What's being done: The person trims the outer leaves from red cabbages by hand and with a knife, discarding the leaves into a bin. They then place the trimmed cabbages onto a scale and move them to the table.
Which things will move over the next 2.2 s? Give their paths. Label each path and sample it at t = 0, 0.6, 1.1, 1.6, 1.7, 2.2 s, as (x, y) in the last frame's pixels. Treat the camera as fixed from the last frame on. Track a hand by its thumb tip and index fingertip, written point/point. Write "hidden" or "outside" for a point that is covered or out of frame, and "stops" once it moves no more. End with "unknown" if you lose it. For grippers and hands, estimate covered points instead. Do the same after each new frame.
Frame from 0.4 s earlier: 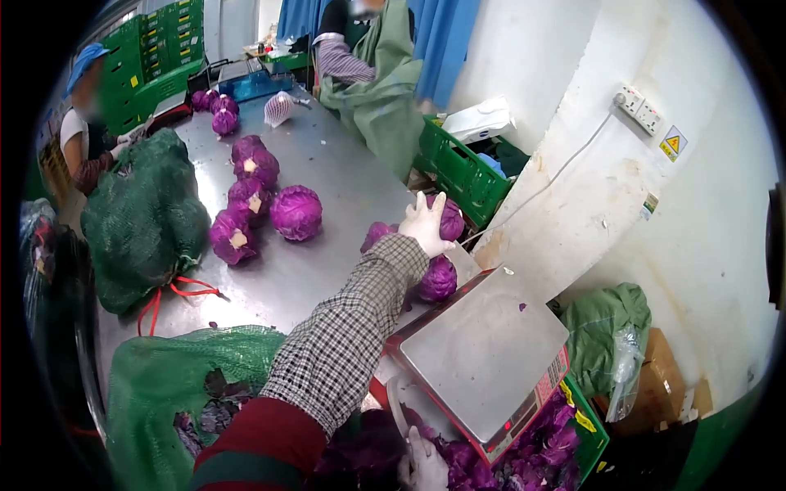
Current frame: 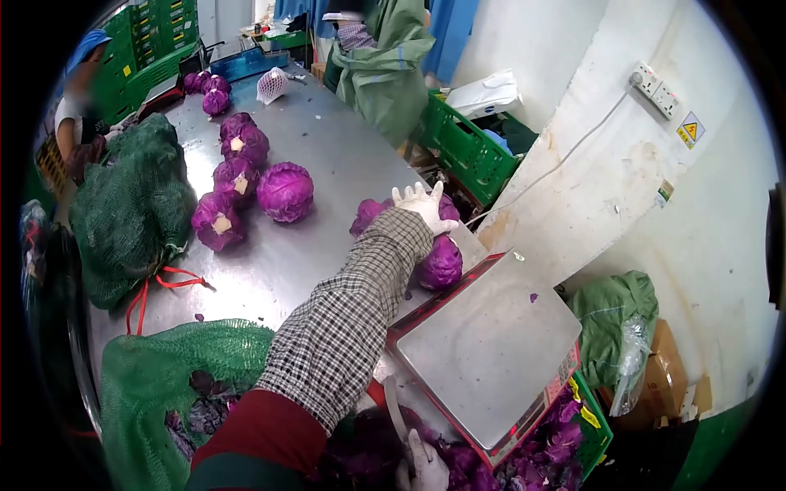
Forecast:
knife: (397, 417) (402, 413) (394, 434) (506, 353) (496, 360) (490, 385)
left hand: (454, 227)/(437, 184) (399, 290)/(384, 236) outside/(326, 449) outside/(314, 451) (331, 490)/(313, 449) (316, 481)/(299, 449)
right hand: (407, 460)/(417, 431) (406, 462)/(418, 435) (402, 489)/(410, 466) (509, 410)/(522, 378) (476, 425)/(482, 397) (386, 430)/(399, 407)

